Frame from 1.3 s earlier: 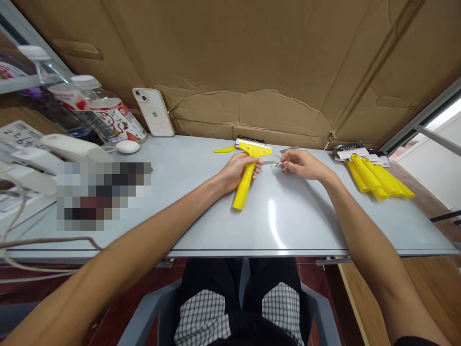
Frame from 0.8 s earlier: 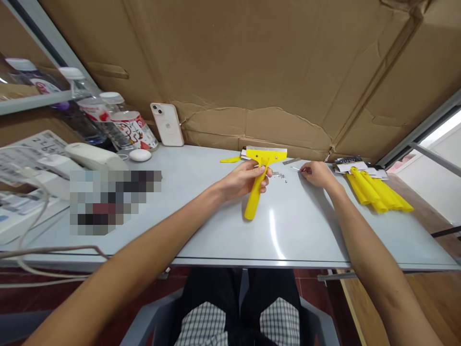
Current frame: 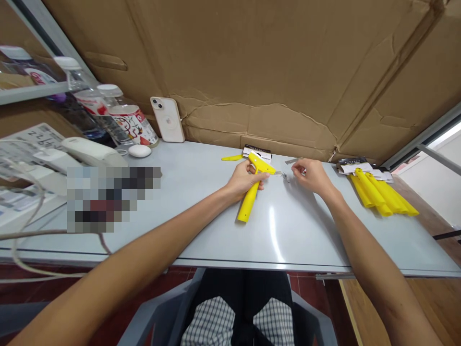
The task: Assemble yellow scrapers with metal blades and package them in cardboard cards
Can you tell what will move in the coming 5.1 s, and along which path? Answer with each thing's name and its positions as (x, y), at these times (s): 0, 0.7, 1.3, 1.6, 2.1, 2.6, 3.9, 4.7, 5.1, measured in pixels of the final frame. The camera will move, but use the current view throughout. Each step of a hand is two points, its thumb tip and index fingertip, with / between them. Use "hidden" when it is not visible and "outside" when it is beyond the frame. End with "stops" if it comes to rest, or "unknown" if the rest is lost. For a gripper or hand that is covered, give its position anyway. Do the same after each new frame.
small clear-handled screwdriver: (311, 174) (321, 177) stops
left hand: (275, 178)/(263, 164) (269, 175)/(267, 173) (268, 175)/(264, 173) (267, 175)/(265, 172) (267, 175)/(266, 172) (267, 175)/(267, 173) (272, 171)/(270, 168) (272, 172)/(270, 170) (273, 172)/(260, 157)
right hand: (295, 170)/(292, 173) (290, 179)/(287, 182) (291, 181)/(289, 183) (292, 181)/(286, 178) (295, 180)/(289, 180) (286, 174)/(283, 176) (272, 175)/(275, 172) (271, 177)/(274, 173) (277, 171)/(279, 167)

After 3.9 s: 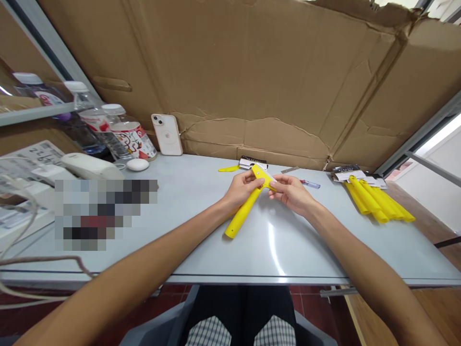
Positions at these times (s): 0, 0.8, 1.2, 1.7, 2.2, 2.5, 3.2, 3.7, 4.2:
yellow scraper: (249, 200) (251, 199) (253, 197) (258, 189) (253, 197) (256, 195) (259, 194) (258, 194) (258, 199)
left hand: (267, 180)/(266, 178) (267, 181)/(266, 180) (268, 181)/(256, 167) (266, 189)/(275, 180) (270, 185)/(270, 173) (268, 182)/(264, 173) (271, 183)/(268, 176) (271, 183)/(266, 176) (277, 186)/(271, 181)
right hand: (268, 184)/(271, 181) (266, 186)/(270, 182) (273, 181)/(275, 177) (274, 175)/(274, 175) (279, 169)/(275, 176) (291, 188)/(286, 187) (291, 189)/(289, 186) (295, 185)/(290, 188) (277, 180)/(279, 180)

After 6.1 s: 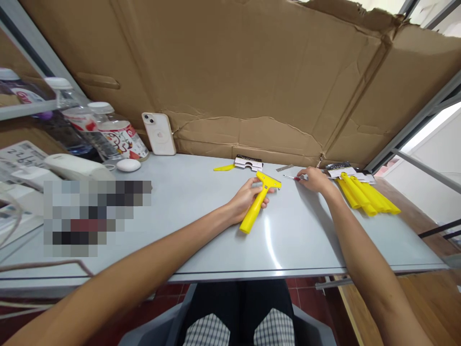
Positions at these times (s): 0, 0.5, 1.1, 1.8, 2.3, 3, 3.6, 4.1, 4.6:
small clear-handled screwdriver: (299, 179) (298, 171) (287, 174) (286, 173) (286, 173) (282, 174) (284, 171) stops
right hand: (301, 180)/(297, 177) (297, 176)/(292, 173) (287, 175)/(278, 173) (285, 173)/(275, 171) (286, 174)/(275, 172) (286, 174)/(269, 172) (282, 173)/(284, 170) (286, 172)/(287, 169) (284, 174)/(288, 173)

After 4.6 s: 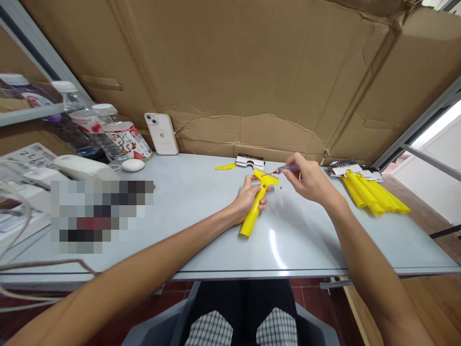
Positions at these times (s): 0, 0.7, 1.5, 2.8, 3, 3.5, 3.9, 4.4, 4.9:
yellow scraper: (257, 201) (257, 201) (256, 201) (256, 201) (256, 200) (256, 202) (254, 199) (253, 196) (252, 190)

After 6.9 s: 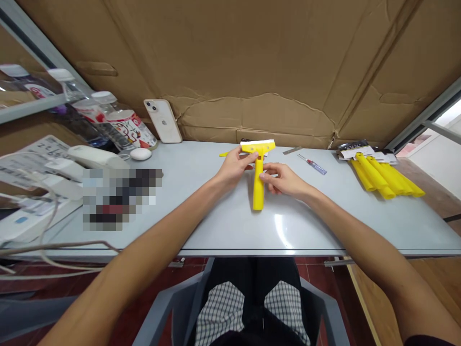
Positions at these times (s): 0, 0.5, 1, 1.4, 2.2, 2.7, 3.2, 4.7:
yellow scraper: (259, 172) (264, 181) (266, 186) (267, 186) (268, 190) (287, 161) (307, 140) (294, 144)
black and white cardboard packaging card: (253, 146) (253, 146) (255, 146) (249, 139) (263, 153) (262, 155) (269, 167) (272, 165)
left hand: (262, 152)/(257, 151) (257, 147)/(248, 148) (248, 148)/(241, 138) (245, 145)/(239, 140) (258, 162)/(257, 144) (258, 162)/(255, 144) (263, 179)/(267, 158) (265, 166)/(264, 154)
right hand: (257, 176)/(256, 175) (258, 176)/(264, 178) (262, 182)/(268, 175) (260, 182)/(267, 175) (261, 184)/(265, 179) (283, 157)/(291, 154) (304, 130)/(311, 139) (294, 142)/(297, 143)

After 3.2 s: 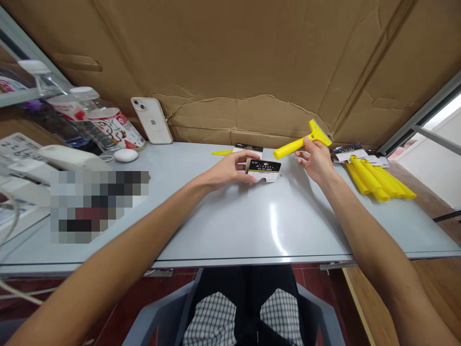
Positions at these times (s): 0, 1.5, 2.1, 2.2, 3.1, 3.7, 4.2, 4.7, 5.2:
yellow scraper: (303, 143) (289, 147) (279, 154) (278, 156) (280, 157) (245, 190) (249, 189) (264, 181) (260, 192)
black and white cardboard packaging card: (264, 170) (269, 168) (263, 173) (263, 175) (265, 178) (259, 165) (250, 156) (247, 172) (243, 189)
left hand: (258, 182)/(262, 161) (260, 169)/(258, 156) (258, 169)/(254, 156) (258, 169)/(257, 157) (264, 183)/(262, 169) (262, 170)/(253, 146) (257, 160)/(241, 147) (245, 175)/(246, 163) (244, 194)/(246, 186)
right hand: (299, 133)/(306, 142) (290, 145)/(292, 146) (280, 151)/(282, 152) (279, 152)/(281, 153) (292, 141)/(298, 140) (270, 161)/(273, 165) (253, 181)/(262, 151) (262, 184)/(257, 155) (253, 199)/(249, 190)

